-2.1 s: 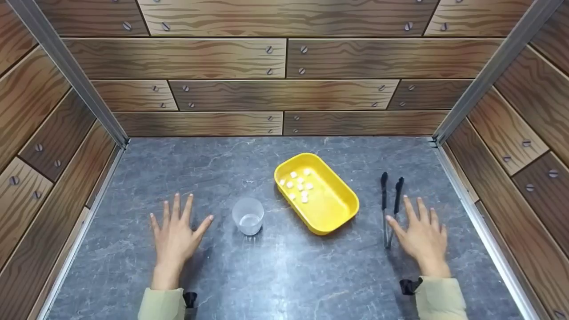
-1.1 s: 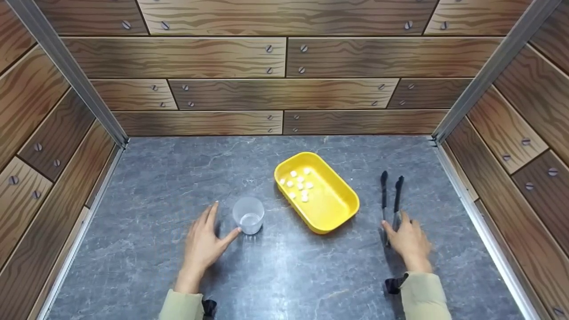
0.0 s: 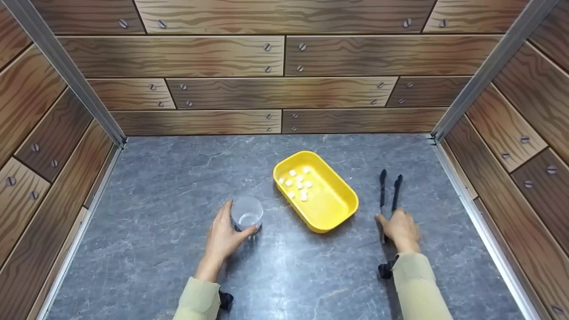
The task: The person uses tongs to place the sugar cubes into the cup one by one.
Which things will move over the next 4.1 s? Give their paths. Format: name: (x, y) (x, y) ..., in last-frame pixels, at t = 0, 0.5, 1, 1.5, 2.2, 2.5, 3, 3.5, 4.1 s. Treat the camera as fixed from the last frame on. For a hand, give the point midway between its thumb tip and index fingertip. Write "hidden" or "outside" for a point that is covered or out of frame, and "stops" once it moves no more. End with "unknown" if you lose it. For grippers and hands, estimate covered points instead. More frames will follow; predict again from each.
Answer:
black-tipped metal tongs: (389, 204) (390, 203) (391, 203) (397, 206) (398, 207) (393, 201) (378, 193) (356, 198) (334, 209)
right hand: (392, 217) (395, 216) (396, 224) (409, 221) (406, 222) (402, 213) (389, 208) (367, 211) (350, 219)

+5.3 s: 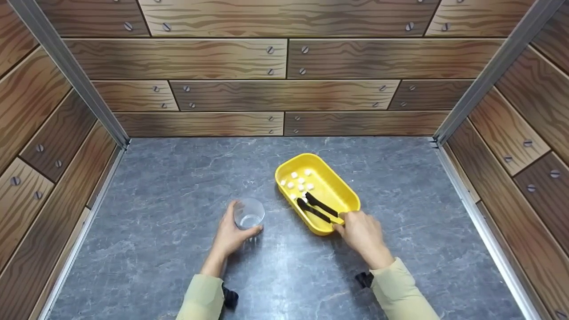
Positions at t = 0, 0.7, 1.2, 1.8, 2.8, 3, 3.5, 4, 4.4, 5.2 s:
black-tipped metal tongs: (330, 216) (328, 216) (332, 212) (323, 209) (288, 217) (296, 211) (323, 202) (329, 206) stops
white sugar cube: (306, 200) (304, 200) hidden hidden (254, 223) stops
right hand: (344, 229) (343, 228) (345, 221) (337, 219) (309, 231) (314, 223) (338, 213) (343, 215) stops

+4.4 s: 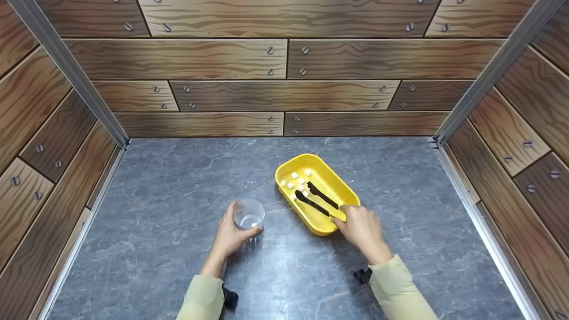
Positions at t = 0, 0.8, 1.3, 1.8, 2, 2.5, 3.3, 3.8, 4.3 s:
black-tipped metal tongs: (329, 208) (329, 209) (329, 210) (329, 210) (330, 210) (329, 207) (315, 209) (293, 219) (313, 202)
white sugar cube: (305, 194) (305, 194) (306, 193) hidden hidden hidden hidden hidden (251, 221)
right hand: (342, 218) (342, 219) (342, 219) (342, 220) (342, 218) (342, 216) (330, 220) (313, 233) (330, 212)

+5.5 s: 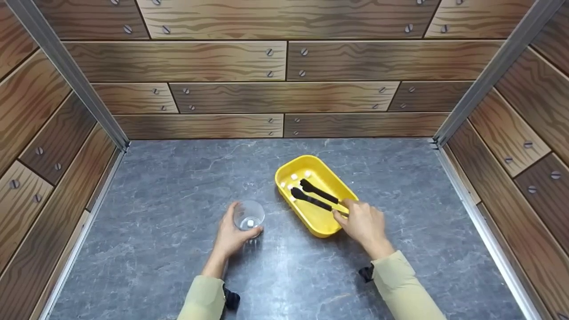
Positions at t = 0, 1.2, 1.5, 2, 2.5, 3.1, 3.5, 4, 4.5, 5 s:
black-tipped metal tongs: (329, 203) (322, 206) (323, 206) (322, 206) (325, 205) (329, 205) (329, 205) (315, 204) (291, 213) (301, 204)
white sugar cube: (293, 198) (293, 198) (294, 197) hidden hidden hidden hidden hidden hidden (248, 222)
right hand: (345, 209) (339, 215) (339, 216) (338, 216) (339, 213) (343, 213) (343, 212) (331, 213) (309, 223) (318, 215)

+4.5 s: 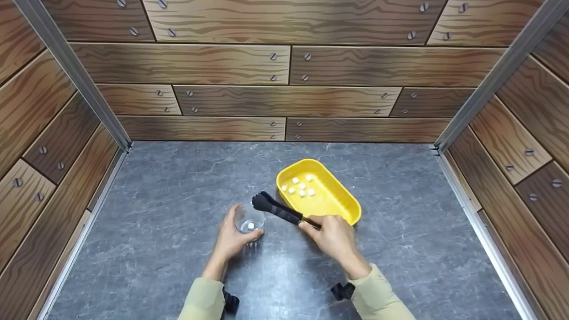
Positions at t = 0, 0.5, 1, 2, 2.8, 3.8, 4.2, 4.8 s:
black-tipped metal tongs: (292, 216) (302, 208) (327, 200) (340, 201) stops
right hand: (309, 227) (319, 219) (341, 209) (354, 210) (351, 210) (350, 215) (351, 216) (349, 211)

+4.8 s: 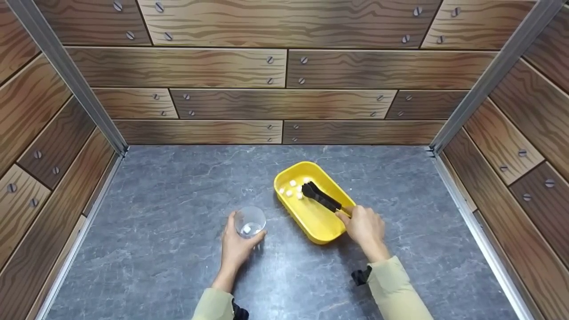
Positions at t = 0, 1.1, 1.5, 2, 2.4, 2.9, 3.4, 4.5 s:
black-tipped metal tongs: (333, 205) (315, 204) (299, 210) (295, 213) (315, 199) (333, 202) (332, 209) (324, 209)
right hand: (347, 213) (332, 214) (318, 220) (313, 225) (333, 211) (347, 211) (345, 218) (337, 215)

